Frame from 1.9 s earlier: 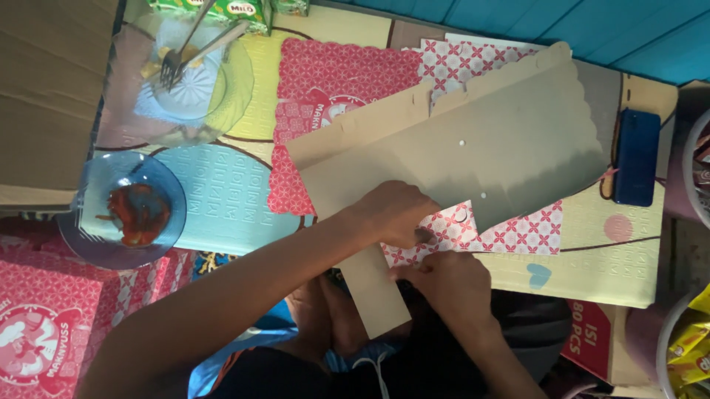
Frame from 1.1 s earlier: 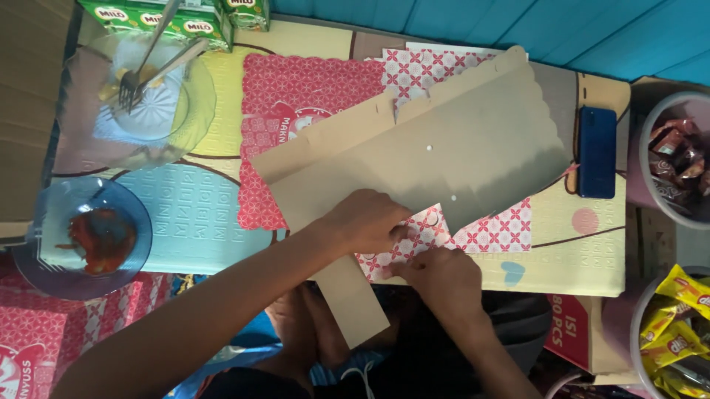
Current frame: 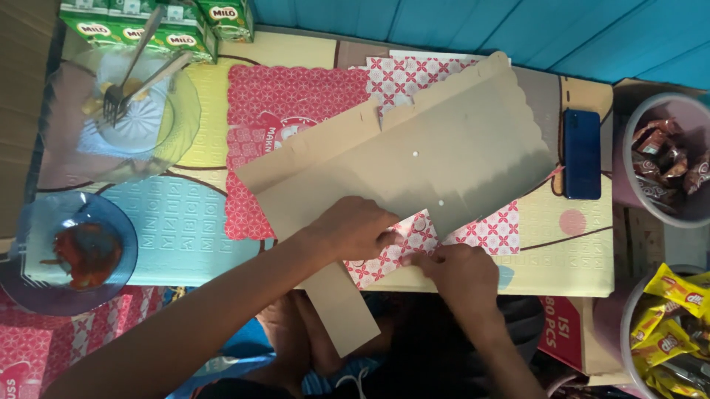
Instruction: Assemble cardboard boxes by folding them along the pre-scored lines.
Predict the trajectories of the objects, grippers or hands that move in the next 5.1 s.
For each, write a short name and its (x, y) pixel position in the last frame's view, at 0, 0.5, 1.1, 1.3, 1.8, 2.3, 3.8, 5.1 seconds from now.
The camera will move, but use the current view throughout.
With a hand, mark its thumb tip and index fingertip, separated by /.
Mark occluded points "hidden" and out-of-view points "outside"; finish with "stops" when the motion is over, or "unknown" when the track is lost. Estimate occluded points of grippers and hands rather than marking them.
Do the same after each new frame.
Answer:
flat cardboard box blank with pink patterned outside: (406, 187) (406, 187) (405, 187) (406, 187) (406, 192) (407, 194) (408, 194) (402, 237)
left hand: (395, 237)/(381, 237) (396, 238)/(379, 237) (396, 237)/(377, 237) (397, 237)/(379, 237) (374, 220)/(385, 191) (377, 228)/(390, 187) (377, 227)/(388, 186) (391, 324)/(382, 264)
right hand: (411, 257)/(429, 270) (418, 252)/(431, 268) (426, 247)/(439, 266) (428, 247)/(441, 264) (378, 323)/(397, 278) (378, 356)/(407, 311) (361, 342)/(390, 286) (501, 322)/(509, 262)

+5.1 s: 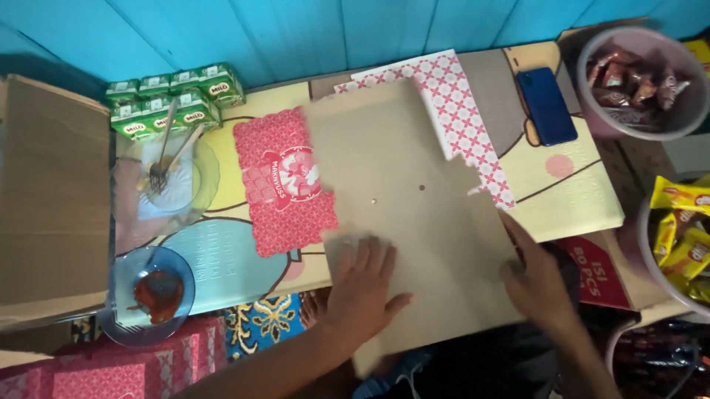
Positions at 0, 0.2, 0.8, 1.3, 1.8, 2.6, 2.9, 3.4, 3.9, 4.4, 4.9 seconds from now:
flat cardboard box blank with pink patterned outside: (402, 217) (395, 220) (366, 218) stops
left hand: (414, 295)/(391, 245) (420, 304)/(393, 255) (410, 215)/(406, 183) (412, 221)/(407, 187) (411, 221)/(415, 192) (406, 222)/(424, 193) (402, 223)/(423, 195) (428, 217)/(431, 193) (434, 222)/(433, 195) (442, 223)/(439, 197) (447, 228)/(444, 200)
right hand: (511, 266)/(501, 212) (508, 214)/(480, 174) (424, 162)/(416, 146) (413, 177)/(411, 176) (422, 173)/(420, 173) (440, 169)/(440, 174) (442, 170)/(443, 175) (449, 178)/(447, 176) (450, 178)/(447, 174) (453, 179)/(453, 178) (455, 184)/(461, 186)

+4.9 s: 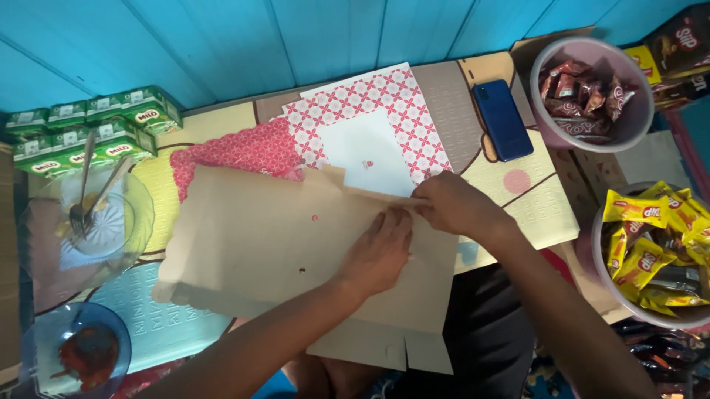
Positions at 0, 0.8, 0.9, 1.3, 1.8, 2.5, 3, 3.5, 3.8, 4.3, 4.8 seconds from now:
left hand: (409, 254)/(404, 224) (413, 255)/(406, 226) (412, 258)/(407, 230) (384, 273)/(384, 234) (353, 283)/(352, 216) (353, 288)/(346, 218) (353, 291)/(344, 218) (352, 291)/(344, 218) (351, 291)/(342, 219) (349, 282)/(341, 222) (350, 289)/(345, 221)
right hand: (415, 208)/(421, 208) (420, 209)/(421, 207) (418, 208)/(416, 198) (414, 228)/(403, 218) (354, 247)/(371, 212) (322, 238)/(345, 201) (341, 242)/(361, 204) (362, 245)/(379, 205) (375, 247)/(392, 207) (390, 259)/(401, 212) (368, 248)/(386, 208)

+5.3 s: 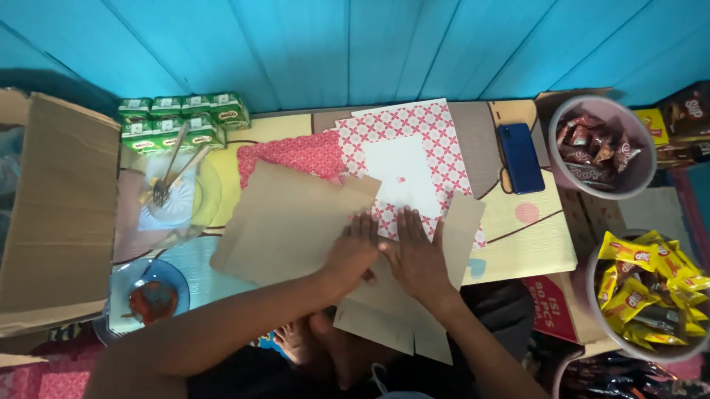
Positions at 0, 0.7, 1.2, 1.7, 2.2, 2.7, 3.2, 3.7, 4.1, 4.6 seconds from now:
flat cardboard box blank with pink patterned outside: (355, 243) (353, 242) (353, 245) (351, 246) (353, 246) (356, 251) (372, 244) (366, 215) (366, 219) (366, 223)
left hand: (371, 286)/(373, 221) (374, 284)/(373, 226) (369, 284)/(371, 223) (367, 285)/(371, 223) (367, 283)/(375, 222) (376, 271)/(394, 224) (375, 286)/(381, 257) (366, 270)/(367, 230) (361, 281)/(366, 231) (345, 290)/(366, 231)
right hand: (378, 244)/(398, 214) (354, 228)/(370, 206) (386, 231)/(404, 209) (406, 243)/(423, 221) (406, 262)/(423, 224) (435, 235)/(429, 221) (470, 216)/(461, 203) (454, 204)/(448, 194) (447, 208)/(449, 195) (417, 246)/(411, 228)

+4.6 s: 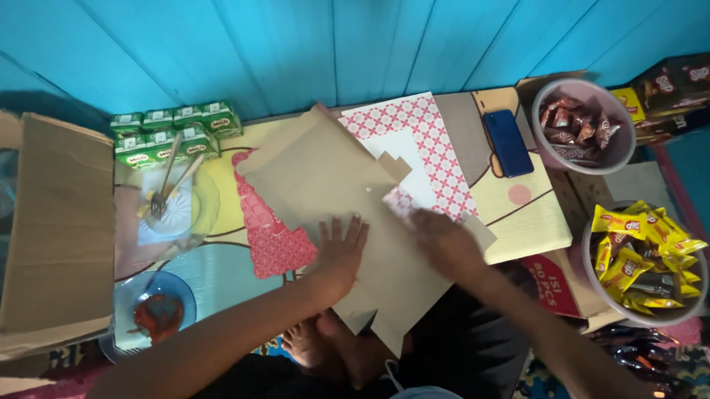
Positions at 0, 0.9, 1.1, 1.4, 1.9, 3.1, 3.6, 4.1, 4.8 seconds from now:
flat cardboard box blank with pink patterned outside: (365, 217) (362, 218) (362, 219) (385, 220) (490, 214) (405, 192) stops
left hand: (350, 285)/(365, 226) (361, 282)/(367, 234) (369, 281)/(373, 236) (398, 288)/(407, 238) (462, 309)/(469, 254) (377, 248)/(365, 245) (377, 249)/(379, 238) (376, 248)/(374, 239) (372, 247)/(368, 244)
right hand: (416, 236)/(409, 218) (395, 174)/(397, 167) (400, 180)/(402, 172) (457, 195)/(442, 180) (593, 204)/(569, 179) (387, 311)/(384, 281) (382, 296)/(384, 265) (395, 280)/(398, 254) (424, 266)/(417, 265)

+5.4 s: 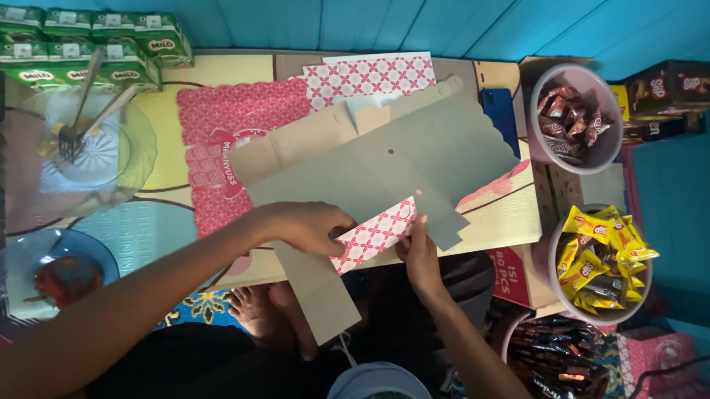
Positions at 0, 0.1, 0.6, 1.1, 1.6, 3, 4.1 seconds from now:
left hand: (349, 252)/(338, 246) (367, 249)/(355, 238) (375, 241)/(363, 236) (375, 235)/(362, 229) (376, 229)/(363, 228) (376, 226)/(372, 226) (370, 221)/(372, 220)
right hand: (425, 216)/(402, 245) (425, 215)/(403, 242) (426, 212)/(398, 225) (424, 215)/(399, 229) (423, 218)/(404, 239) (404, 225)/(388, 252) (399, 229)/(376, 264)

